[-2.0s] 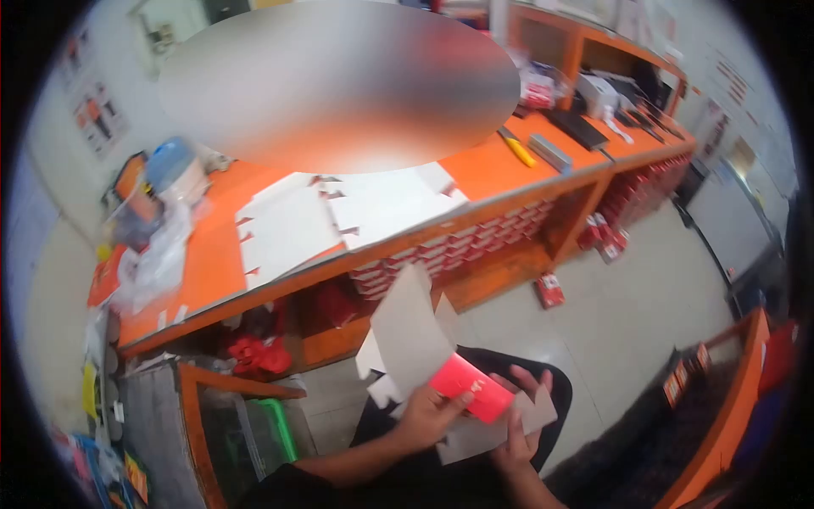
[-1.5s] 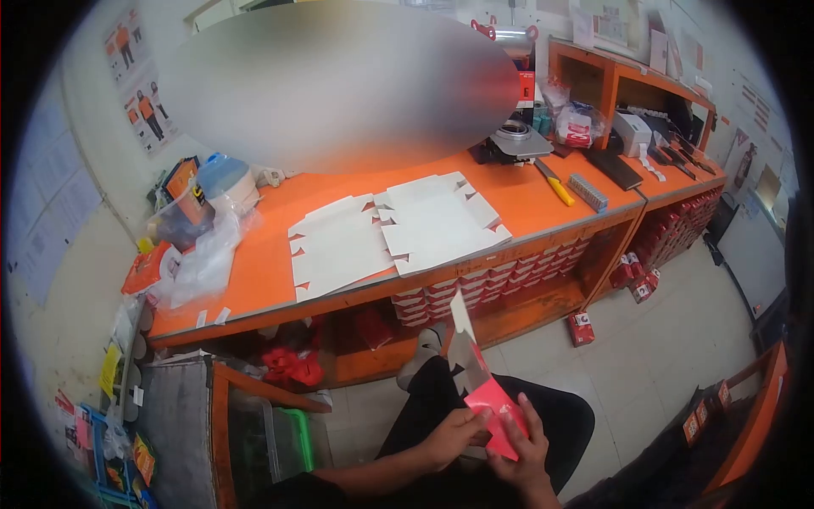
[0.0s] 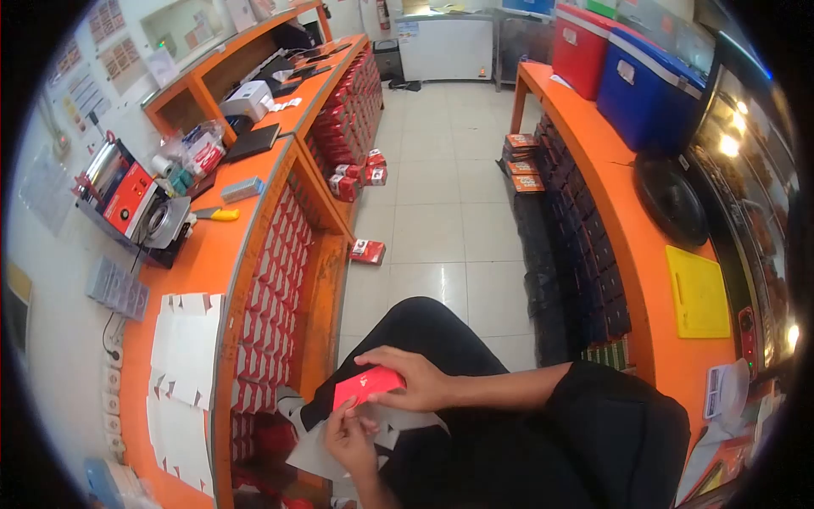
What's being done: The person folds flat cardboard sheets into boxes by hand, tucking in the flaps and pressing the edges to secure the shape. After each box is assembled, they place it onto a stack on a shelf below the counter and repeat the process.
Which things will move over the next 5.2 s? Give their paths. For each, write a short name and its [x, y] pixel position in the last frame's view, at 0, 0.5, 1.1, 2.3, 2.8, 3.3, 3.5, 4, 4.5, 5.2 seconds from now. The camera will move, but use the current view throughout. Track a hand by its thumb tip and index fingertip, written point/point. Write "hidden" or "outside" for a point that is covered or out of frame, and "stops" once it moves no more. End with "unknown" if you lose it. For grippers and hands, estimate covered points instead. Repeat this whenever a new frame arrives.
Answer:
red and white cardboard food box: [362, 410] [370, 400] [358, 389] [330, 402] [337, 403] [337, 395] [331, 395] [339, 380] [343, 392] [366, 404]
left hand: [347, 410]/[349, 399] [361, 393]/[362, 383] [414, 426]/[416, 403] [373, 436]/[378, 420] [359, 422]/[362, 425] [360, 416]/[363, 416] [364, 419]/[363, 416] [319, 421]/[320, 393] [352, 412]/[336, 408] [389, 432]/[381, 409]
right hand: [374, 398]/[360, 356] [375, 381]/[372, 354] [358, 337]/[367, 321] [381, 408]/[383, 405] [388, 434]/[386, 427] [376, 417]/[372, 409] [383, 409]/[378, 403] [371, 392]/[355, 386] [373, 405]/[354, 400] [365, 386]/[364, 379]

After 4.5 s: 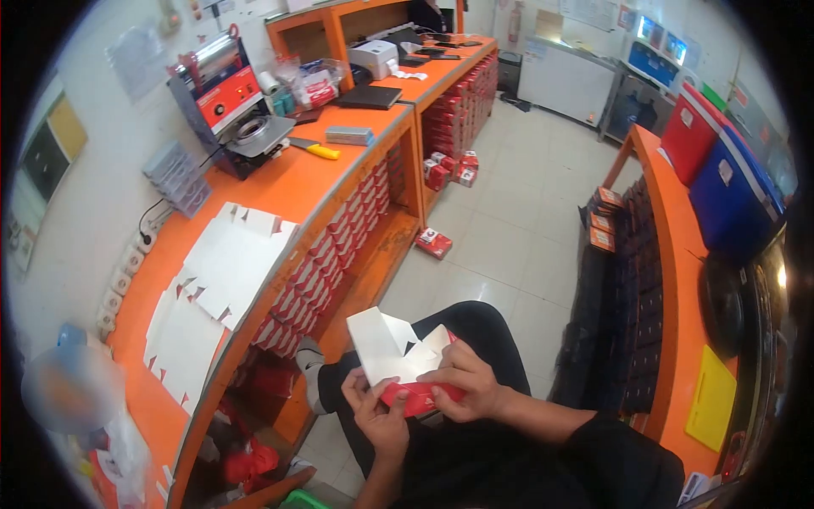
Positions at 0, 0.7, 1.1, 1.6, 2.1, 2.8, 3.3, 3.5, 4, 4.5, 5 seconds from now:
red and white cardboard food box: [407, 366] [423, 385] [437, 363] [408, 354] [413, 364] [433, 383] [431, 405] [428, 409] [433, 409] [386, 383] [437, 427]
left hand: [403, 388]/[387, 379] [432, 420]/[438, 395] [440, 403]/[425, 374] [433, 391]/[411, 366] [404, 369]/[378, 361] [454, 437]/[422, 368] [400, 446]/[405, 390] [434, 442]/[407, 385] [397, 376]/[400, 367] [374, 420]/[328, 398] [415, 457]/[390, 427]
right hand: [435, 388]/[423, 377] [432, 367]/[432, 360] [422, 373]/[424, 363] [419, 348]/[413, 339] [431, 366]/[437, 327] [444, 422]/[423, 351] [458, 411]/[422, 366] [428, 427]/[403, 370] [422, 392]/[407, 366] [420, 384]/[414, 330] [471, 425]/[441, 392]

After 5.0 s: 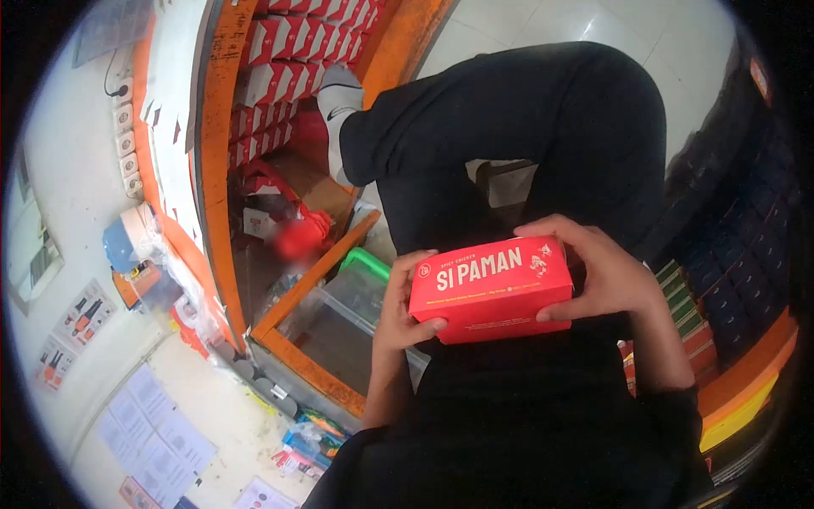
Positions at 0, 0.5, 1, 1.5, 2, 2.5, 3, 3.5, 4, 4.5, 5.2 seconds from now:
red and white cardboard food box: [490, 289] [506, 277] [499, 284] [349, 218] hidden hidden hidden hidden hidden hidden hidden
red and white cardboard food box: [172, 172] [172, 172] [172, 172] [172, 172] [172, 172] [172, 172] [172, 172] [164, 174] [328, 186] [335, 248] [356, 218]
left hand: [446, 323]/[423, 254] [465, 301]/[452, 243] [459, 297]/[447, 247] [332, 256]/[343, 226] [228, 136]/[239, 127] [259, 110]/[235, 103] [182, 197]/[161, 190] [179, 213]/[179, 207] [427, 304]/[417, 269] [318, 290]/[333, 259] [404, 269]/[443, 258]
right hand: [540, 321]/[515, 231] [553, 295]/[542, 226] [540, 289]/[532, 226] [396, 291]/[346, 292] [557, 151]/[541, 94] [568, 138]/[554, 93] [573, 134]/[561, 86] [566, 153]/[560, 105] [377, 282]/[388, 179] [445, 343]/[380, 238] [429, 308]/[384, 259]

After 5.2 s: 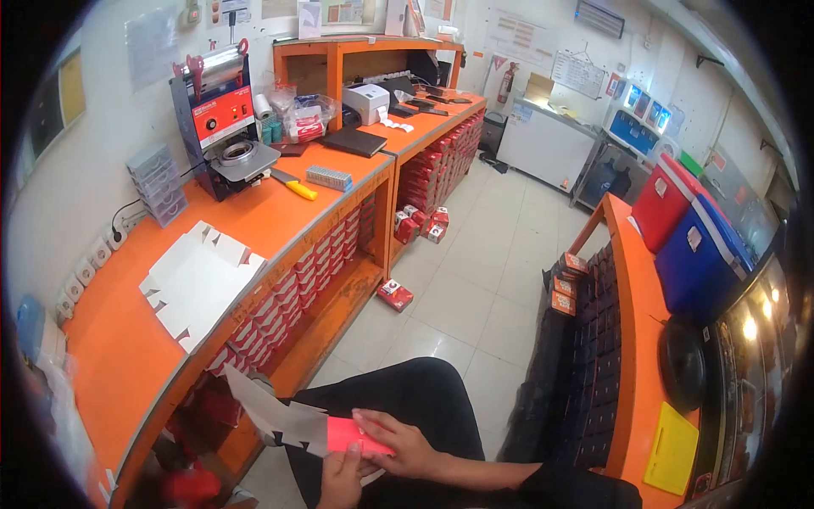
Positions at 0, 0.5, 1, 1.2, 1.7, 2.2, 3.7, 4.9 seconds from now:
red and white cardboard food box: [318, 426] [340, 436] [359, 438] [346, 442] [357, 428] [339, 420] [368, 426] [365, 432]
left hand: [348, 443]/[364, 442] [309, 426]/[307, 409] [349, 434]/[354, 424] [361, 439]/[350, 413] [406, 477]/[405, 451] [370, 452]/[373, 457] [363, 443]/[351, 421] [316, 466]/[329, 431]
right hand: [365, 454]/[355, 413] [371, 450]/[371, 391] [367, 441]/[367, 391] [373, 425]/[378, 384] [378, 373]/[380, 375] [395, 449]/[394, 442] [380, 427]/[372, 415] [386, 417]/[370, 405]

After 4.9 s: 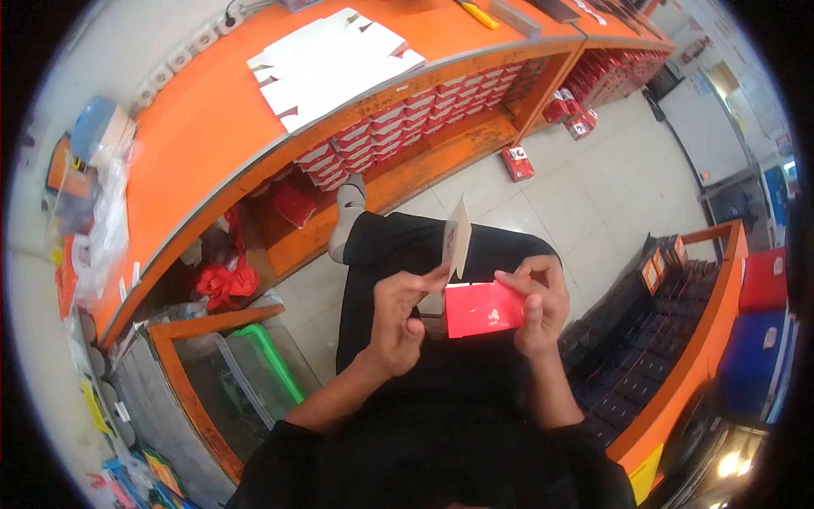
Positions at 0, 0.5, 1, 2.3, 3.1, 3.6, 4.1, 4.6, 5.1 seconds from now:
red and white cardboard food box: [481, 299] [475, 313] [457, 305] [463, 313] [462, 311] [415, 290] [432, 297] [404, 320] [413, 390]
left hand: [414, 323]/[443, 281] [464, 327]/[481, 305] [450, 319]/[452, 276] [446, 349]/[473, 331] [459, 338]/[460, 286] [334, 264]/[354, 252] [329, 306]/[338, 298] [317, 379]/[292, 339] [365, 420]/[355, 378]
right hand: [527, 296]/[505, 270] [499, 329]/[504, 306] [479, 322]/[491, 301] [494, 299]/[499, 288] [480, 300]/[492, 279] [483, 339]/[472, 278] [473, 356]/[510, 286] [444, 361]/[457, 309] [430, 413]/[436, 361]

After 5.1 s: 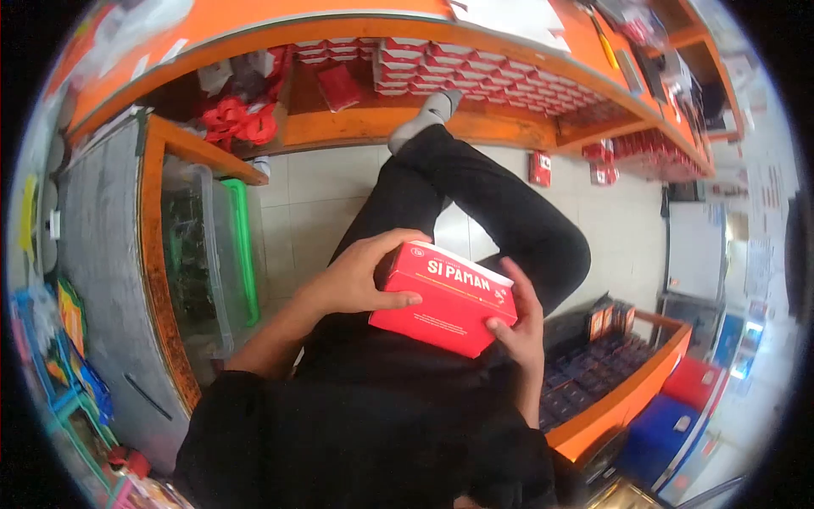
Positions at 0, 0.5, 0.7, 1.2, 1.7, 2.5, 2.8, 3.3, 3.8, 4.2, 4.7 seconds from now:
red and white cardboard food box: [445, 296] [464, 230] [448, 169] [374, 94] [354, 91] [351, 91] [357, 92] [363, 84] stops
red cardboard food box: [338, 87] [338, 87] [338, 87] [338, 87] [338, 87] [338, 87] [338, 87] [338, 87] [338, 87] [332, 79] [345, 72]
left hand: [421, 302]/[425, 253] [441, 226]/[414, 196] [430, 174]/[401, 157] [352, 87]/[342, 91] [339, 82]/[330, 86] [341, 79]/[332, 78] [331, 74]/[328, 76] [329, 92]/[320, 94] [327, 91]/[315, 88] [321, 87]/[305, 79] [323, 96]/[313, 76]
right hand: [491, 315]/[502, 269] [473, 269]/[528, 238] [448, 230]/[463, 189] [469, 148]/[475, 132] [446, 167]/[446, 163] [446, 171]/[446, 168] [447, 169]/[446, 170] [449, 175]/[449, 176] [447, 175]/[447, 176] [449, 168]/[449, 168] [454, 172]/[451, 167]

